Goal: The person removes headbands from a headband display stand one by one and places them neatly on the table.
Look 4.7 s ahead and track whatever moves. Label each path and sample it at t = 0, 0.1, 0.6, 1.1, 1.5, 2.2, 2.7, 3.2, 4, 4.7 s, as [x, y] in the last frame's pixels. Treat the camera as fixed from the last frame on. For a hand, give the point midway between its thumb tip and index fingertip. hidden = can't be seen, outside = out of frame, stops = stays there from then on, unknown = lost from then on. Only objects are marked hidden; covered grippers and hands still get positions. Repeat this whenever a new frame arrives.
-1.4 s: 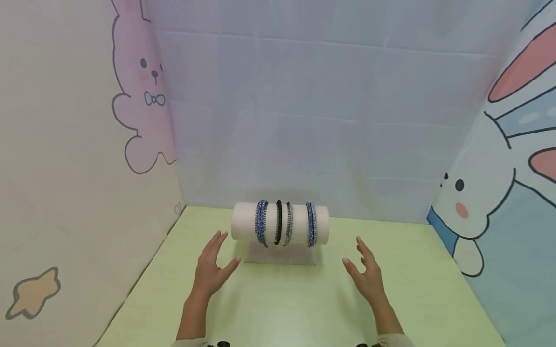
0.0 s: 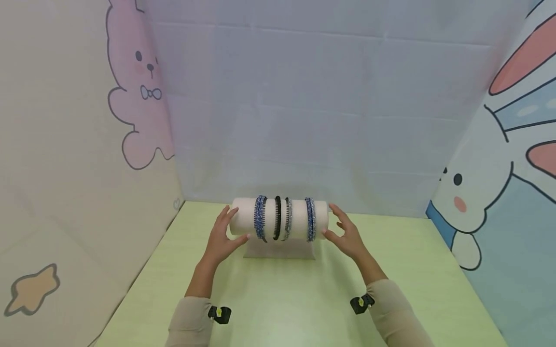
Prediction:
silver beaded black headband: [314, 219] [314, 219] [314, 219] [314, 219] [313, 218] [315, 219] [322, 217] [324, 218] [327, 217] [329, 217]
left hand: [241, 223] [241, 221] [246, 219] [246, 216] [247, 217] [247, 217] [247, 216] [246, 212] [246, 203] [246, 204]
right hand: [326, 218] [325, 217] [318, 211] [311, 210] [308, 213] [309, 214] [316, 213] [318, 213] [321, 214] [321, 216]

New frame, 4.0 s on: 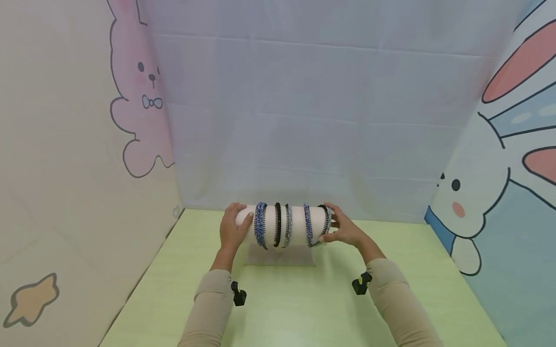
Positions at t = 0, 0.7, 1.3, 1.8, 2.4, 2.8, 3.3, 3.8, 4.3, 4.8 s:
silver beaded black headband: [328, 223] [330, 222] [336, 223] [343, 230] [342, 238] [344, 243] [349, 249] [356, 260] [354, 261] [352, 263]
right hand: [321, 220] [322, 222] [328, 223] [336, 227] [343, 235] [348, 241] [356, 245] [360, 249] [354, 252] [350, 253]

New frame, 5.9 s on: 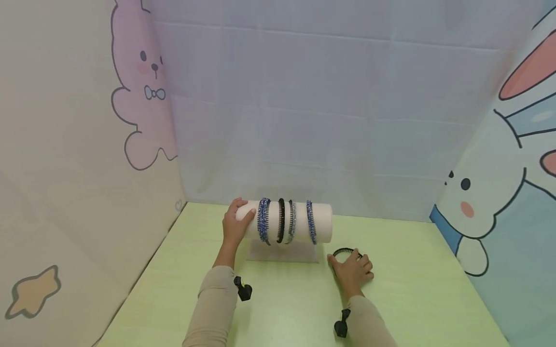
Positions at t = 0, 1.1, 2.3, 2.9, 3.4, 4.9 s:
right hand: [343, 253] [348, 257] [347, 246] [340, 234] [333, 220] [307, 209]

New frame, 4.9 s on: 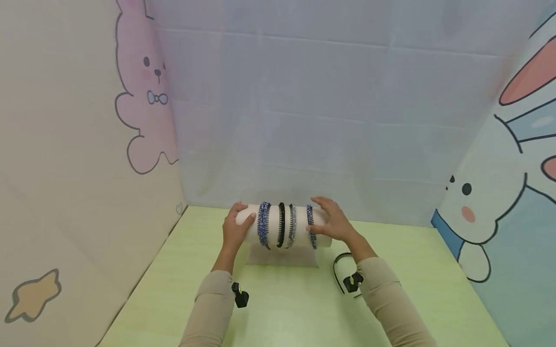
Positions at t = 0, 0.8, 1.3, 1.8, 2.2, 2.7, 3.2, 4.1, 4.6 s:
blue beaded black headband: [311, 225] [311, 225] [313, 225] [321, 224] [323, 224] [325, 224] [325, 224] [329, 223] [334, 224]
right hand: [308, 213] [305, 221] [308, 224] [312, 223] [315, 222] [316, 221] [318, 220] [321, 219] [326, 220]

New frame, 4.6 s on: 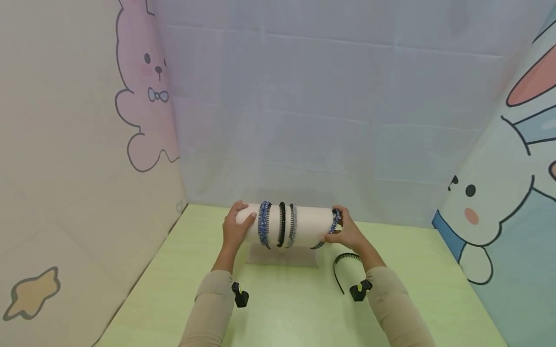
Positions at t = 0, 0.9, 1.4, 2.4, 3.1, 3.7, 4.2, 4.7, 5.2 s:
blue beaded black headband: [334, 225] [337, 233] [337, 241] [350, 256] [364, 269] [379, 280] [391, 280] [402, 278] [402, 277]
right hand: [326, 221] [335, 226] [337, 234] [359, 249] [369, 265] [386, 269] [394, 270] [402, 268] [403, 266]

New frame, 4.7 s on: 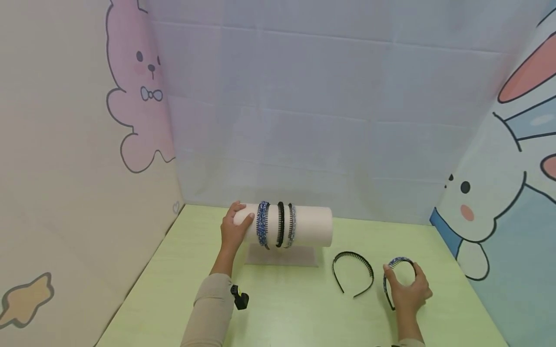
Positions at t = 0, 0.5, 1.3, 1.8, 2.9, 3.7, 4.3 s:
blue beaded black headband: [400, 276] [400, 274] [390, 271] [389, 271] [391, 271] stops
right hand: [400, 265] [401, 263] [385, 260] [385, 261] [391, 263] [382, 257] [373, 247]

